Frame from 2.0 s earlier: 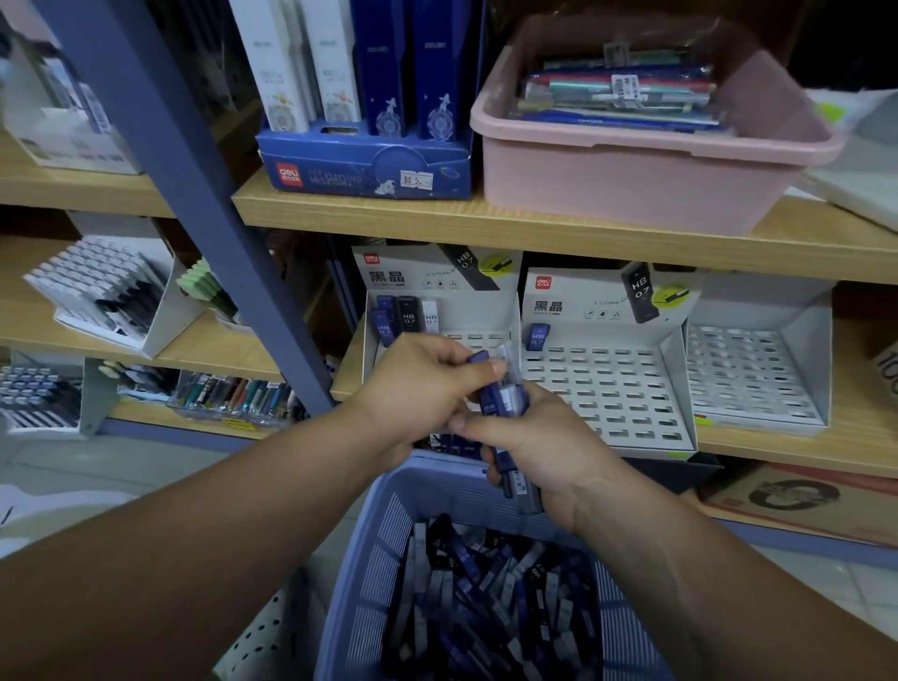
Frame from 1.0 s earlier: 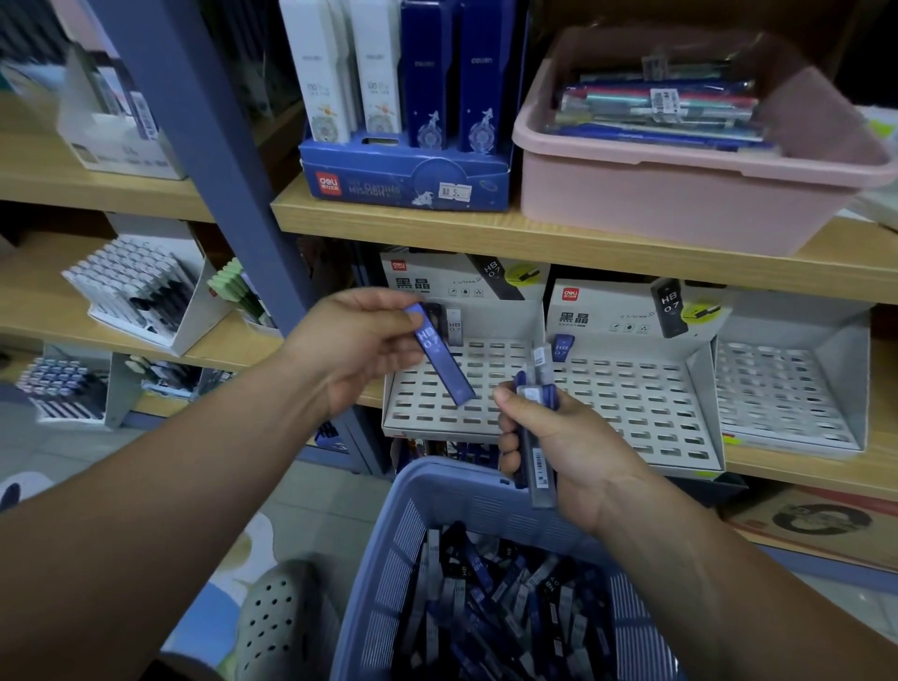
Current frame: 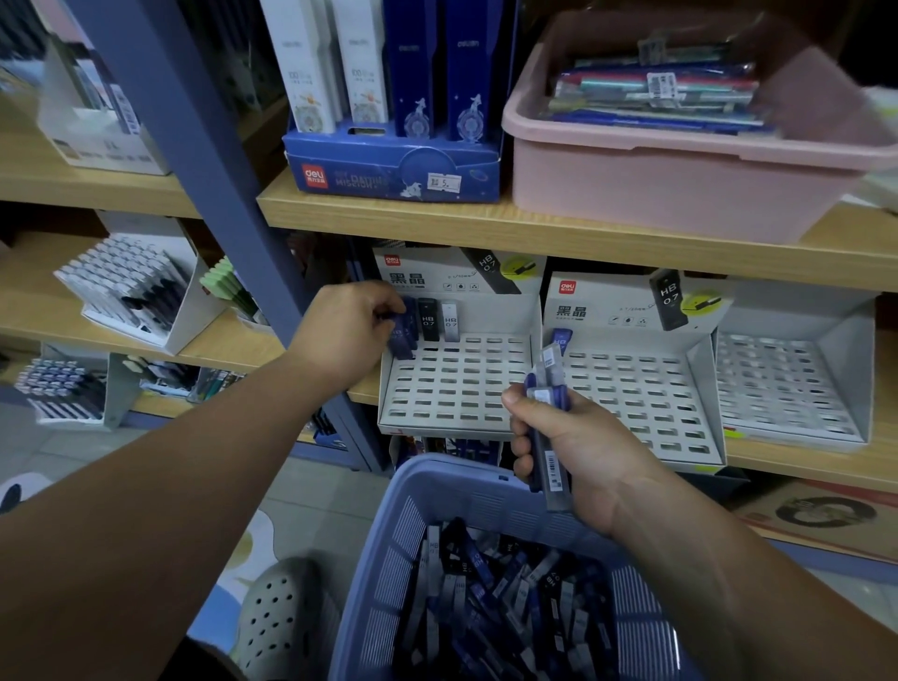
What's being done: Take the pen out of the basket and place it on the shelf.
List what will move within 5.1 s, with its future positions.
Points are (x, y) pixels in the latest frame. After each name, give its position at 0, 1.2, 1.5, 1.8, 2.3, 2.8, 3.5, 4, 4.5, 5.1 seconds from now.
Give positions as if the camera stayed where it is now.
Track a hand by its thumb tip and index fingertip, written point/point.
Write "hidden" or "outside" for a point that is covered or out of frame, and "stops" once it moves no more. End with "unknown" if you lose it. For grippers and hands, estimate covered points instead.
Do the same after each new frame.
white pencil lead case: (551, 458) (552, 456) (571, 429) (577, 426) (532, 376) (523, 396) (436, 333) (452, 326) stops
blue pencil lead case: hidden hidden hidden hidden hidden hidden (565, 420) (574, 419) (581, 423) (539, 436)
blue pencil lead case: (560, 402) (562, 399) (613, 383) (621, 379) (596, 414) (580, 416) (586, 437) (596, 437) (604, 441) (564, 443)
left hand: (384, 318)/(397, 304) (452, 318)/(451, 328) (548, 407)/(526, 427) (554, 453)/(549, 424) (516, 432)/(529, 356) (515, 360)/(541, 338) (439, 303)/(434, 295) (436, 318)/(435, 313) (437, 314)/(443, 309) (548, 377)/(533, 380)
right hand: (496, 393)/(504, 397) (493, 398)/(505, 384) (549, 345)/(548, 357) (561, 339)/(567, 355) (539, 350)/(556, 345) (519, 359)/(532, 349) (526, 389)/(539, 381) (535, 393)/(545, 383) (544, 394)/(555, 386) (508, 393)/(511, 393)

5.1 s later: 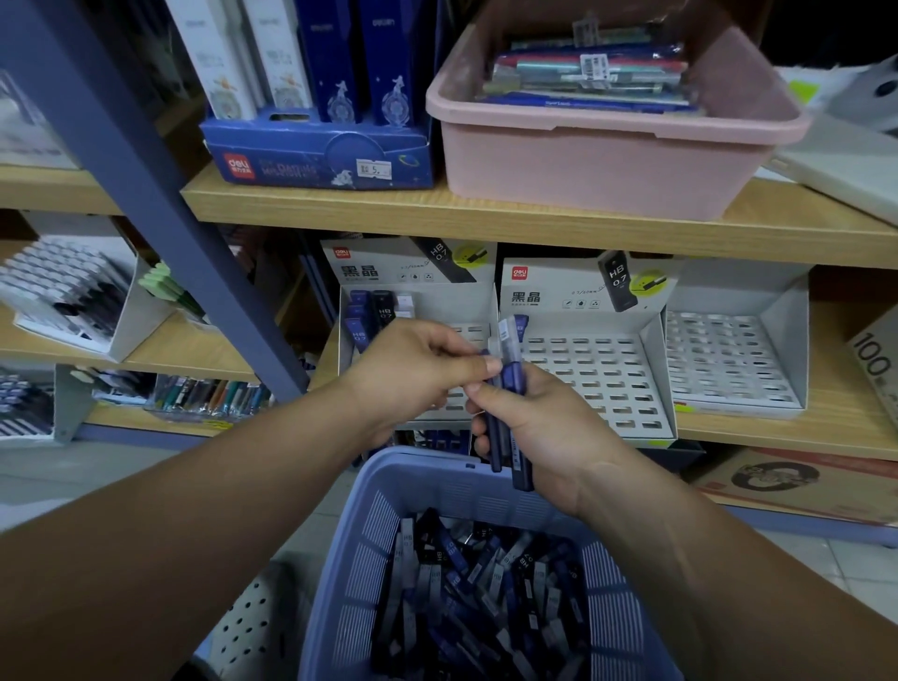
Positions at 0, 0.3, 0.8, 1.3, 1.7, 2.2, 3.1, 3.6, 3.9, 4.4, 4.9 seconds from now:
blue pencil lead case: (494, 421) (471, 422) (426, 379) (424, 365) (342, 333) (350, 343) (355, 343) (356, 344) (357, 344) (357, 348) (357, 352)
white pencil lead case: hidden hidden hidden hidden hidden hidden (470, 386) (468, 383) (466, 384) (459, 374) (397, 335)
white pencil lead case: hidden hidden hidden hidden hidden hidden (487, 343) (484, 340) (487, 342) (484, 342) (511, 347)
blue pencil lead case: (518, 427) (503, 430) (488, 431) (478, 428) (497, 431) (498, 428) (492, 427) (494, 425) (496, 425) (494, 422) (513, 426)
left hand: (500, 363)/(486, 366) (466, 365)/(461, 366) (404, 344)/(415, 340) (397, 327)/(409, 315) (320, 307)/(328, 296) (331, 323)/(339, 313) (332, 339)/(348, 316) (331, 339)/(353, 316) (333, 338)/(354, 316) (378, 308)/(385, 298) (378, 306)/(379, 301)
right hand: (461, 381)/(465, 381) (454, 377)/(446, 379) (441, 377)/(435, 383) (428, 375)/(415, 377) (450, 377)/(446, 379) (452, 376)/(450, 377) (450, 362)/(438, 358) (451, 363)/(450, 373) (454, 362)/(443, 372) (448, 371)/(434, 374) (475, 370)/(464, 375)

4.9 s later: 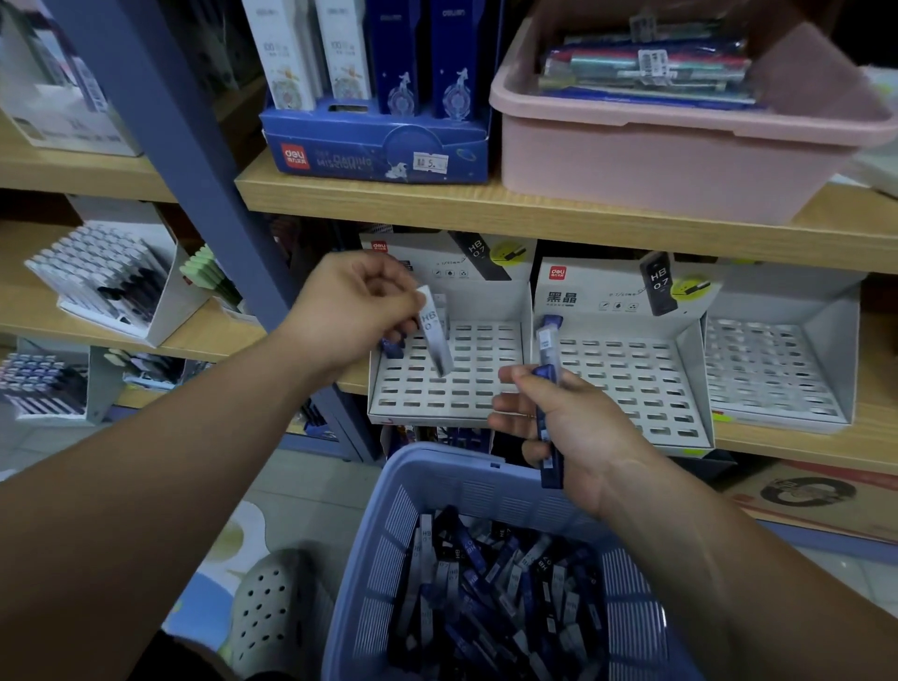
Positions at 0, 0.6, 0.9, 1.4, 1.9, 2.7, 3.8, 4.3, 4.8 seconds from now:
white pencil lead case: (549, 348) (584, 350) (587, 351) (568, 352) (522, 360) (436, 329) hidden (425, 348) (425, 348)
blue pencil lead case: (549, 428) (575, 429) (576, 430) (566, 433) (540, 440) (554, 420) (538, 386) (468, 381) (431, 404)
left hand: (416, 302)/(416, 296) (425, 304)/(429, 296) (422, 305)/(425, 297) (433, 321)/(435, 320) (522, 347)/(508, 357) (417, 301)/(420, 285) (467, 321)/(467, 336) (448, 403)/(449, 395) (414, 403)/(422, 372)
right hand: (511, 370)/(499, 375) (539, 368)/(525, 378) (541, 371)/(526, 378) (530, 372)/(512, 382) (489, 388)/(481, 398) (505, 360)/(500, 372) (583, 310)/(523, 326) (486, 338)/(496, 357) (442, 371)/(449, 356)

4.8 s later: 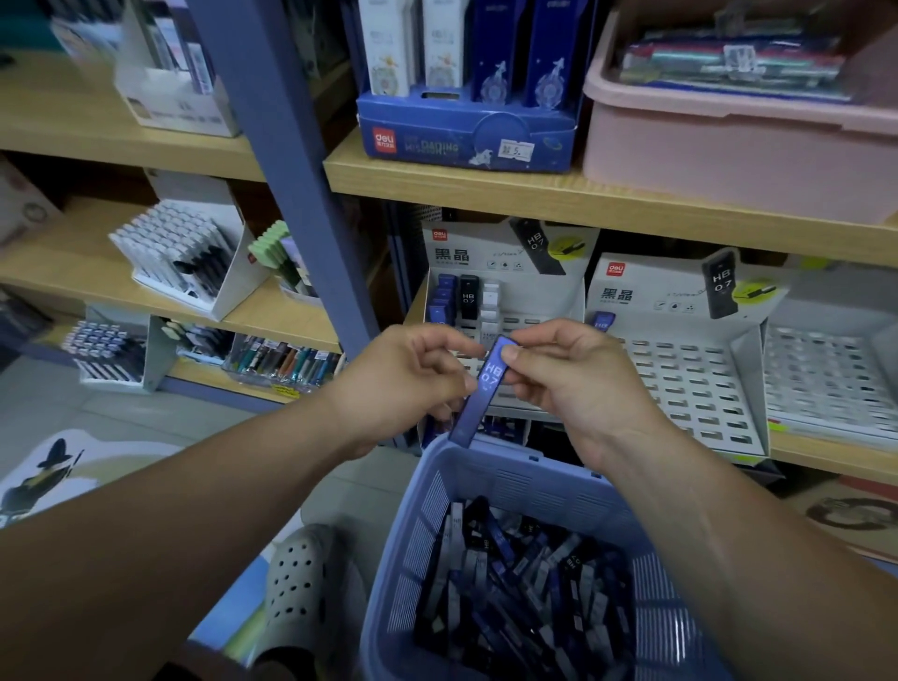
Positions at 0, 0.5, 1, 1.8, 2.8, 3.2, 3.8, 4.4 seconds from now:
blue pencil lead case: (483, 390) (428, 348) (431, 333) (440, 336) (434, 309) (434, 309) hidden hidden
white slotted display tray: (505, 320) (505, 320) (505, 320) (504, 336) (497, 316) (515, 405) stops
blue plastic basket: (530, 569) (530, 569) (530, 569) (530, 569) (530, 569) (530, 569) (549, 591) (550, 577)
left hand: (471, 386)/(481, 357) (418, 340)/(416, 319) (422, 323)/(436, 307) (431, 325)/(443, 313) (424, 364)/(438, 336) (399, 463)/(387, 449) (389, 544)/(399, 555) (387, 546)/(396, 558)
right hand: (500, 357)/(508, 343) (544, 343)/(551, 332) (545, 397)/(553, 372) (551, 396)/(562, 357) (534, 384)/(554, 340) (552, 453)/(554, 436) (516, 602)/(557, 568) (507, 583)/(543, 566)

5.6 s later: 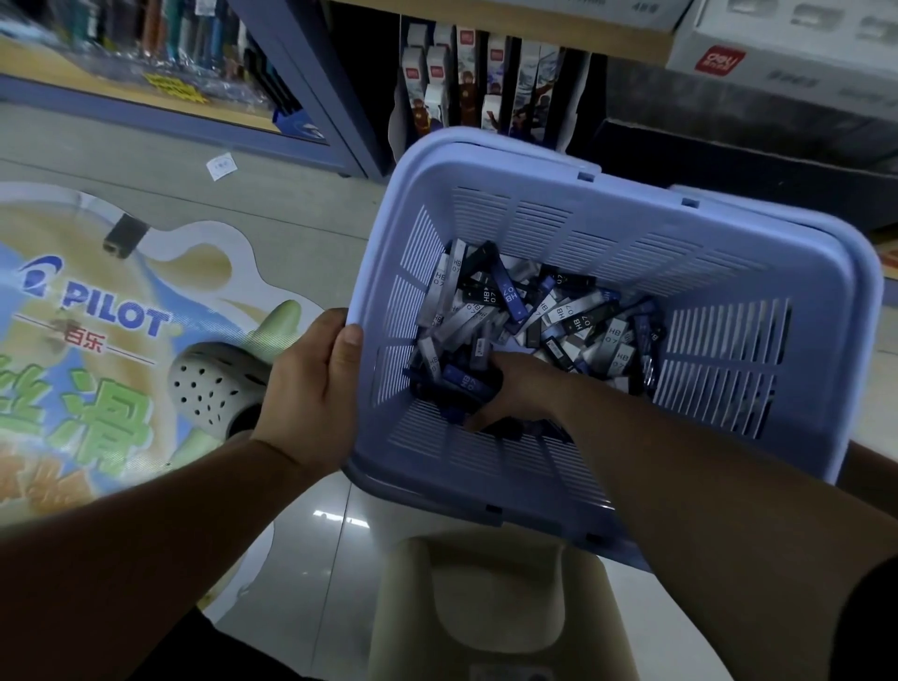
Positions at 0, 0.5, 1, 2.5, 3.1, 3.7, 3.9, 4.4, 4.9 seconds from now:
blue plastic basket: (596, 351) (596, 349) (594, 354) (587, 356) (553, 343) stops
bunch of pencil lead cases: (470, 382) (480, 388) (496, 389) (523, 335) (607, 329) hidden hidden hidden outside
blue pencil lead case: hidden hidden hidden (500, 347) (546, 343) hidden hidden hidden hidden
left hand: (353, 325)/(369, 342) (352, 323)/(368, 341) (351, 324)/(367, 343) (349, 322)/(359, 345) (560, 304)/(568, 296) unknown
right hand: (466, 425)/(488, 357) (486, 428)/(501, 364) (504, 442)/(510, 373) (508, 383)/(501, 344) (540, 343)/(537, 302) unknown

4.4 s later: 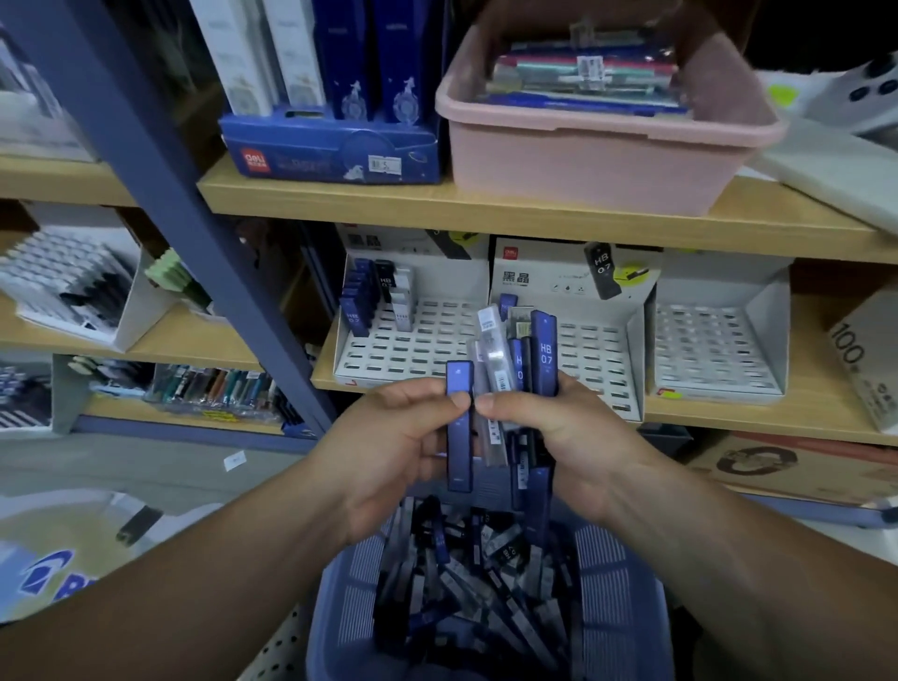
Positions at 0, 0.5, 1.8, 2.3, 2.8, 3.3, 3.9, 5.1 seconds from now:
bunch of pencil lead cases: (522, 393) (492, 364) (509, 359) (530, 356) (531, 349) (526, 349) (510, 370) (523, 372)
blue pencil lead case: (459, 425) (432, 400) (334, 310) (346, 324) (352, 322) (354, 324) (348, 322) hidden
white pencil lead case: (485, 407) (459, 371) (470, 368) (492, 361) (495, 355) (488, 352) (468, 374) (383, 318)
left hand: (468, 397)/(475, 397) (446, 375)/(456, 372) (319, 301)/(316, 289) (330, 315)/(342, 307) (334, 313)/(352, 303) (331, 318)/(350, 307) (467, 350)/(466, 342) (393, 291)/(369, 273)
right hand: (466, 408)/(478, 376) (444, 374)/(454, 355) (461, 368)/(479, 350) (485, 360)/(505, 341) (486, 354)/(508, 336) (482, 353)/(504, 338) (462, 383)/(465, 349) (482, 373)/(480, 361)

